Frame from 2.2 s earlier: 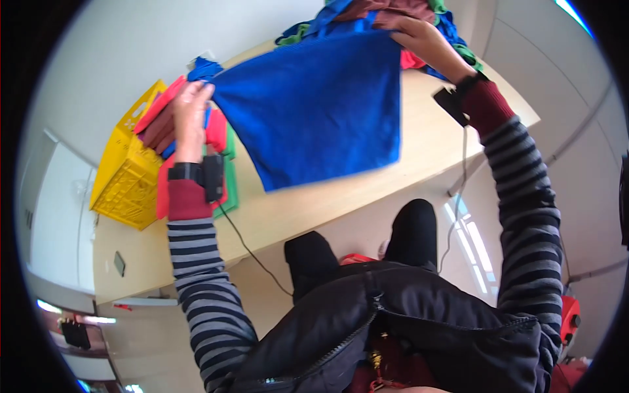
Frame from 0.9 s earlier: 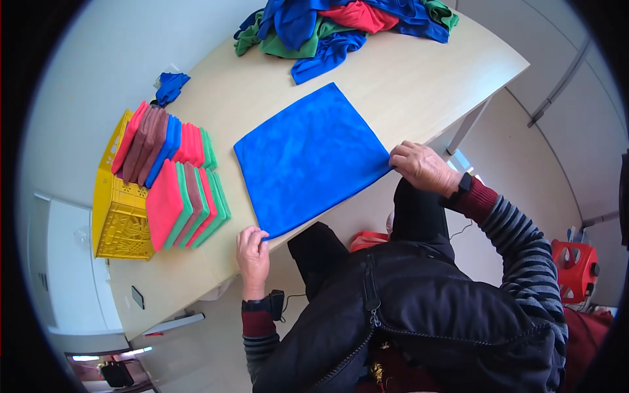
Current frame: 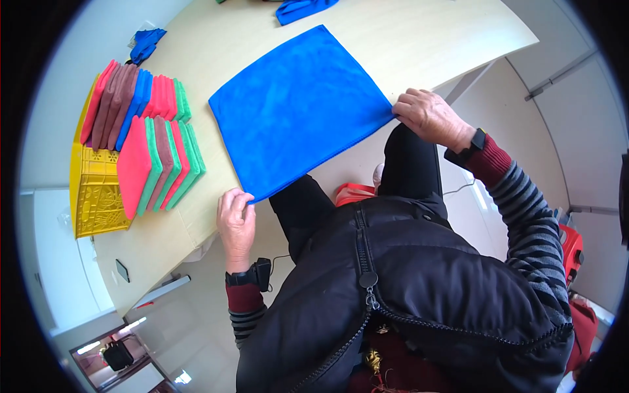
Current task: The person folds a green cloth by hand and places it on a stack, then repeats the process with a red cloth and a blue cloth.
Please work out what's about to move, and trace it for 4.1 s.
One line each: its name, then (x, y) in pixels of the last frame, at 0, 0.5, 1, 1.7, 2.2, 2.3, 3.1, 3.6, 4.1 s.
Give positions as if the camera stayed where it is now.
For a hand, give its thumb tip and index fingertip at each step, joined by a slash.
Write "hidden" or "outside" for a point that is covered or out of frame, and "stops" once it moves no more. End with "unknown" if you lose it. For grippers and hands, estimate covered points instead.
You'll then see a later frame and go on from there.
left hand: (250, 207)/(250, 199) (257, 130)/(245, 112) (262, 124)/(245, 106) (248, 94)/(234, 83) (243, 100)/(223, 93) (261, 110)/(240, 97) unknown
right hand: (399, 116)/(399, 110) (278, 129)/(271, 96) (331, 71)/(331, 46) (292, 62)/(291, 43) (331, 52)/(334, 32) (320, 77)/(319, 51) (373, 86)/(376, 62) (320, 141)/(310, 113) (405, 120)/(391, 88)

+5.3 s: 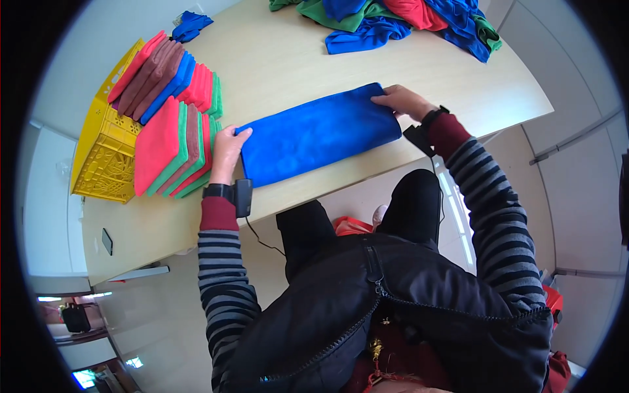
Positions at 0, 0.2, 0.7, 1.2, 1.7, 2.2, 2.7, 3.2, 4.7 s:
blue cloth: (317, 135) (320, 138) (316, 132) (323, 138) stops
left hand: (251, 133)/(249, 135) (256, 138)/(253, 144) (252, 150)/(247, 158) (257, 151)/(251, 158) (260, 152)/(252, 156) (257, 158)/(247, 155) (253, 163)/(243, 158) (305, 150)/(296, 130) (319, 135)/(311, 113)
right hand: (375, 100)/(378, 106) (377, 103)/(380, 109) (387, 112)/(391, 112) (390, 120)/(395, 119) (396, 123)/(401, 116) (397, 124)/(402, 115) (401, 124)/(404, 114) (303, 161)/(304, 134) (336, 145)/(339, 119)

